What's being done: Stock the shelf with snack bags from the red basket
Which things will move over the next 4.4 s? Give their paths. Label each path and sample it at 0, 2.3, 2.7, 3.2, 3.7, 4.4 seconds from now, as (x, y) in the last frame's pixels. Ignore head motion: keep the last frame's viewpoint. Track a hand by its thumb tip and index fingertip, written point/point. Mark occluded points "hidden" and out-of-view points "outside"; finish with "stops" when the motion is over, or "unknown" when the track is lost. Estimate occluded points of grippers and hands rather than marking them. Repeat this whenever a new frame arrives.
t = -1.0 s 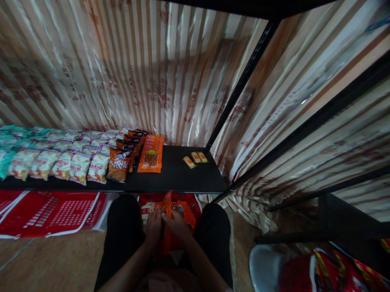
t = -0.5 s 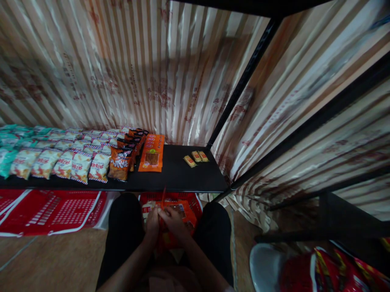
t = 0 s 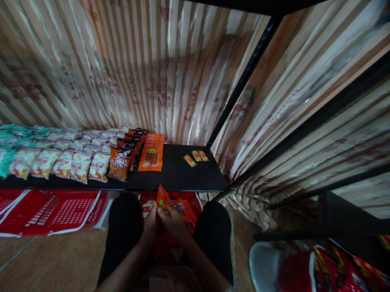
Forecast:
orange flat snack stick packet: (161, 213) (154, 197) (152, 188) (151, 181) (151, 172) (152, 167)
left hand: (155, 202)/(163, 212) (152, 190)/(152, 189) (145, 187)/(146, 183) (144, 181)/(146, 176) (143, 174)/(141, 169) (145, 168)/(143, 164)
right hand: (160, 209)/(159, 214) (163, 191)/(163, 193) (161, 183)/(161, 184) (161, 177)/(161, 173) (159, 170)/(161, 165) (159, 165)/(161, 161)

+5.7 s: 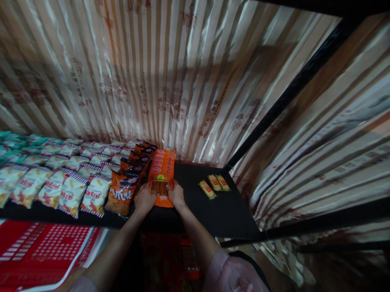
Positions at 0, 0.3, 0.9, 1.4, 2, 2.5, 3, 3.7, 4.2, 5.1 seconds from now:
left hand: (151, 191)/(149, 184) (156, 191)/(156, 183) (165, 181)/(165, 173) (166, 181)/(166, 173) (167, 183)/(168, 174) stops
right hand: (169, 186)/(171, 179) (169, 186)/(170, 180) (169, 185)/(171, 179) (169, 185)/(171, 179) (170, 188)/(174, 180) (171, 184)/(171, 176) (170, 179)/(169, 171) (171, 179)/(169, 172) (172, 180)/(171, 173) (175, 184)/(172, 177)

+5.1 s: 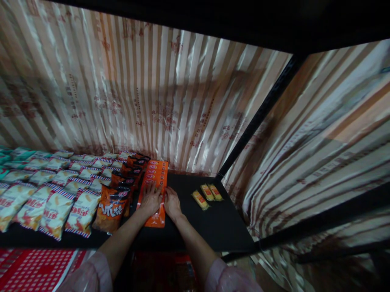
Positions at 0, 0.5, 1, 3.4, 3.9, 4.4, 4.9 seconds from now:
left hand: (160, 196)/(162, 186) (164, 207)/(167, 197) (170, 226)/(173, 214) unknown
right hand: (167, 195)/(164, 189) (170, 205)/(166, 198) (178, 223)/(173, 213) outside outside/(176, 275) outside/(177, 275) outside

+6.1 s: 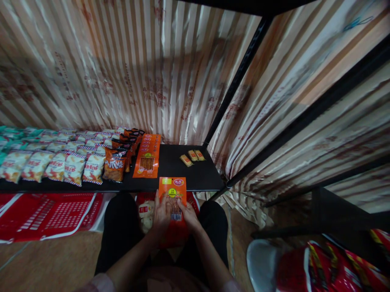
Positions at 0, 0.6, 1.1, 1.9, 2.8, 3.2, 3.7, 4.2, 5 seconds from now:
orange flat snack stick packet: (173, 208) (174, 204) (173, 203) (163, 203) (157, 203) (152, 195) (148, 185) (147, 175) (147, 167)
left hand: (167, 203)/(167, 193) (172, 203)/(171, 192) (171, 201)/(173, 194) (163, 201)/(164, 198) (154, 193)/(156, 195) (148, 186)/(151, 187) (145, 178)/(145, 179) unknown

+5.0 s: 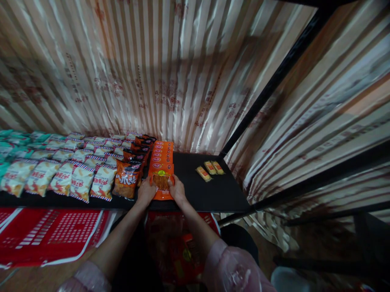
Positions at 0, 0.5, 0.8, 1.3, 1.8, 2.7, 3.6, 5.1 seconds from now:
left hand: (153, 183)/(150, 177) (152, 182)/(151, 176) (154, 184)/(152, 178) (164, 176)/(166, 171) (169, 172)/(169, 166) stops

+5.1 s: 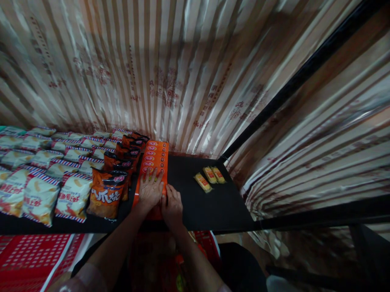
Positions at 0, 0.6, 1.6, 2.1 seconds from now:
left hand: (161, 183)/(162, 172) (161, 183)/(162, 171) (187, 261)/(195, 250) (169, 285)/(170, 270)
right hand: (165, 195)/(165, 185) (165, 195)/(166, 185) (189, 244)/(183, 238) (182, 281)/(181, 269)

